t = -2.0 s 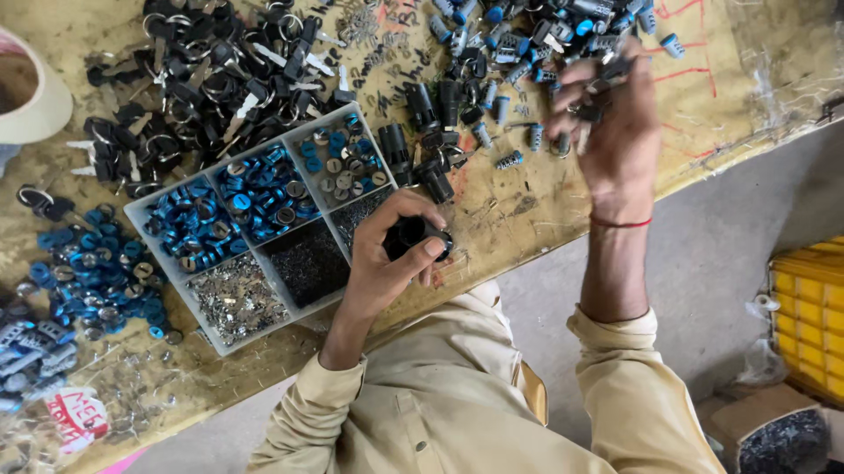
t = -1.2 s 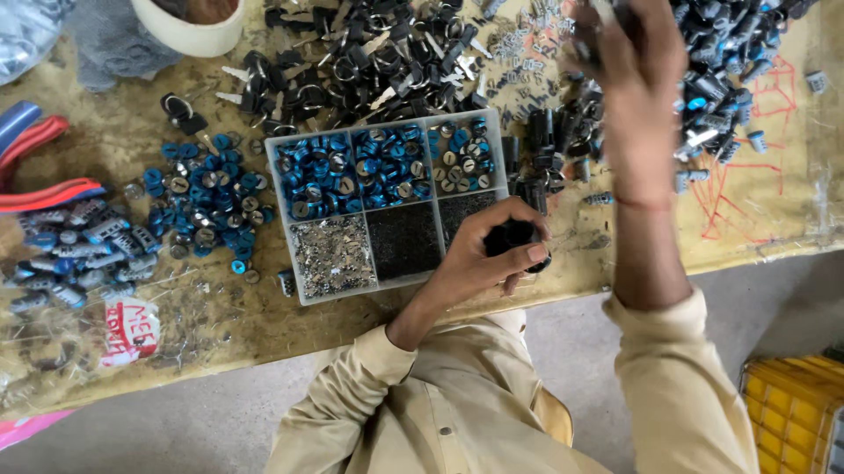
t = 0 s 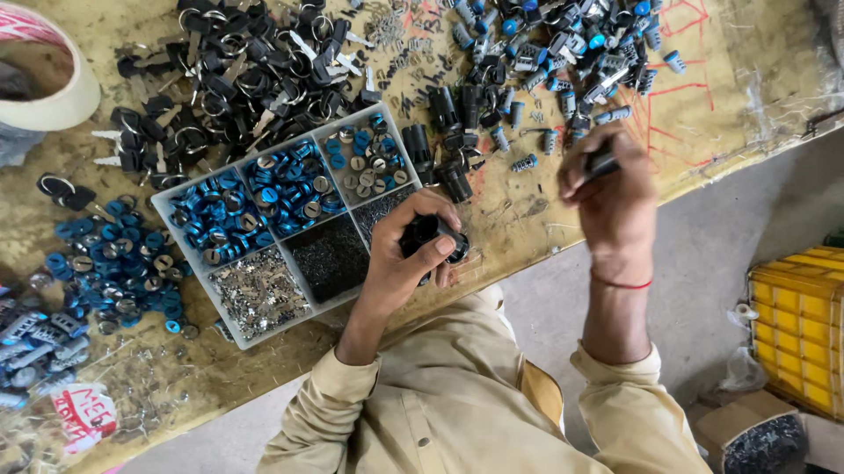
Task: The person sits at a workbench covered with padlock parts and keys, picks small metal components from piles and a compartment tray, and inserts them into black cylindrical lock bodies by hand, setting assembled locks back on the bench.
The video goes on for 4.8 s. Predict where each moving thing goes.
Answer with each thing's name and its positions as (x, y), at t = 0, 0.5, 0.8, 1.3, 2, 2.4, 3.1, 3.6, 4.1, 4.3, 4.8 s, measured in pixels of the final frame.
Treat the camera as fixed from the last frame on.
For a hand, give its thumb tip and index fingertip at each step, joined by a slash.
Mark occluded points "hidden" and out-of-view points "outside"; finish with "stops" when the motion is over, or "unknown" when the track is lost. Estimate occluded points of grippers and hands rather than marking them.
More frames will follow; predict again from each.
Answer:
bunch of black lock bodies: (431, 240) (553, 336) (558, 331) (551, 325) hidden hidden hidden hidden hidden hidden hidden
lock core with black keys: hidden hidden hidden hidden hidden hidden (567, 74) (529, 102) hidden hidden hidden
lock core with black keys: hidden hidden hidden hidden hidden hidden hidden hidden hidden (571, 32) (619, 4)
left hand: (449, 239)/(451, 225) (575, 329)/(590, 332) (585, 377)/(597, 348) (551, 356)/(580, 344) (565, 333)/(600, 311) (428, 214)/(411, 177) (453, 192)/(460, 168) (446, 185)/(452, 170) (453, 208)/(460, 202) (454, 206)/(462, 203) (458, 202)/(467, 200)
right hand: (627, 135)/(584, 155) (552, 286)/(574, 268) (560, 340)/(553, 317) (559, 327)/(550, 302) (543, 212)/(520, 195) (579, 252)/(570, 248) (575, 53)/(578, 59) (531, 57)/(528, 80) outside (588, 38)/(585, 12) outside

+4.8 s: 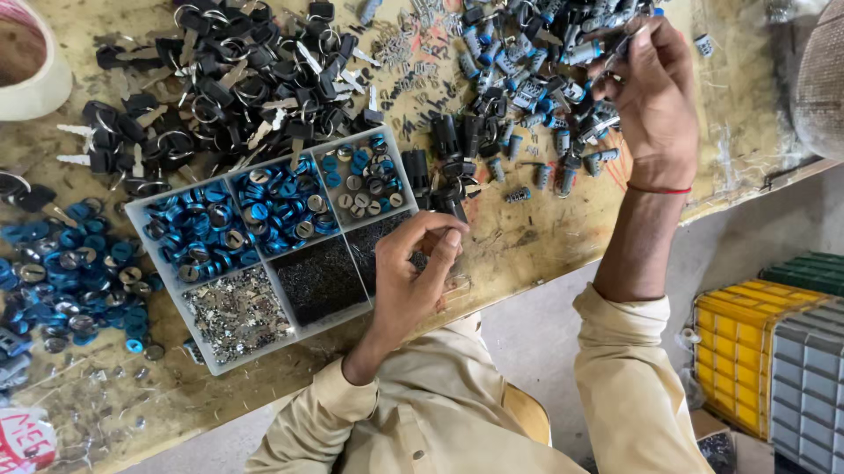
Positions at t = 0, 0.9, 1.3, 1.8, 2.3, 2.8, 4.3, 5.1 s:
lock core with black keys: (615, 59) (525, 153) hidden hidden hidden hidden hidden hidden
left hand: (455, 232)/(463, 230) (452, 226)/(459, 224) (452, 228)/(459, 225) (451, 229)/(457, 227) (445, 235)/(453, 232) (444, 230)/(449, 227) (453, 231)/(459, 228) (376, 241)/(357, 180)
right hand: (638, 33)/(616, 40) (515, 151)/(521, 134) (569, 142)/(566, 114) (592, 85)/(586, 82) (577, 84)/(588, 76) (568, 92)/(575, 86) unknown

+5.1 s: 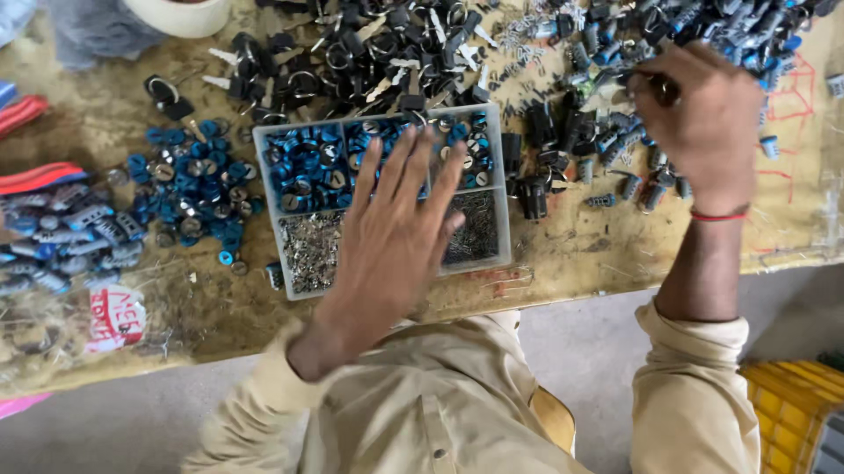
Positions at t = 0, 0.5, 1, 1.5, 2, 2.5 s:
left hand: (458, 215)/(454, 152) (359, 116)/(331, 61) (444, 257)/(420, 212) (443, 258)/(427, 212) (453, 262)/(453, 233) (455, 251)/(462, 220)
right hand: (638, 79)/(642, 78) (598, 91)/(590, 78) (683, 81)/(702, 56) (707, 73)/(712, 43) (682, 81)/(733, 48) (615, 122)/(618, 101)

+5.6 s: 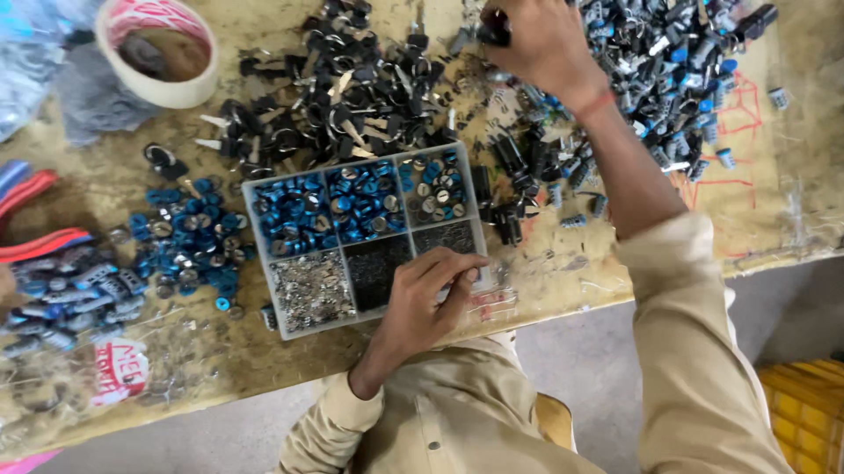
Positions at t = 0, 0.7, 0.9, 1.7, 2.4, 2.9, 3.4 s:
handful of black lock barrels: (494, 26) (423, 257) (431, 264) (465, 295) (449, 293) stops
left hand: (469, 269)/(483, 258) (389, 228)/(427, 230) (412, 230)/(446, 248) (474, 258)/(493, 264) (458, 273)/(478, 270) stops
right hand: (484, 42)/(499, 11) (493, 168)/(504, 107) unknown

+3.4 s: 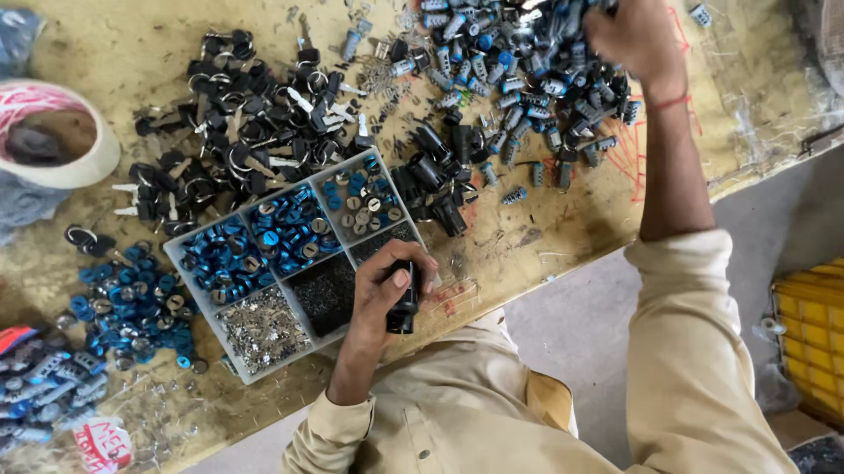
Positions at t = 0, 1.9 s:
left hand: (402, 275)/(428, 265) (426, 276)/(450, 267)
right hand: (591, 28)/(577, 5) outside

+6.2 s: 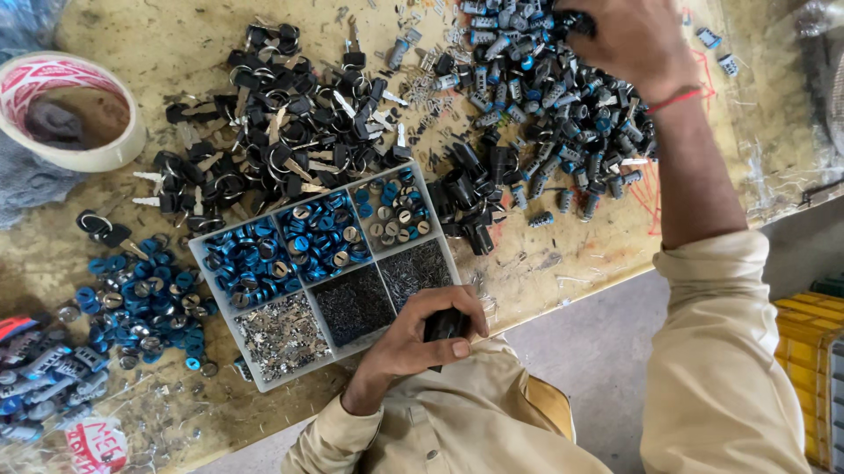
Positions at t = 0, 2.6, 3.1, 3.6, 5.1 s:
handful of black lock barrels: (444, 329) (440, 332) (465, 312) (469, 307) (433, 307)
left hand: (463, 351)/(476, 328) (457, 344)/(476, 325) (491, 322)/(499, 318) (497, 315)/(501, 311) (441, 292)/(460, 278)

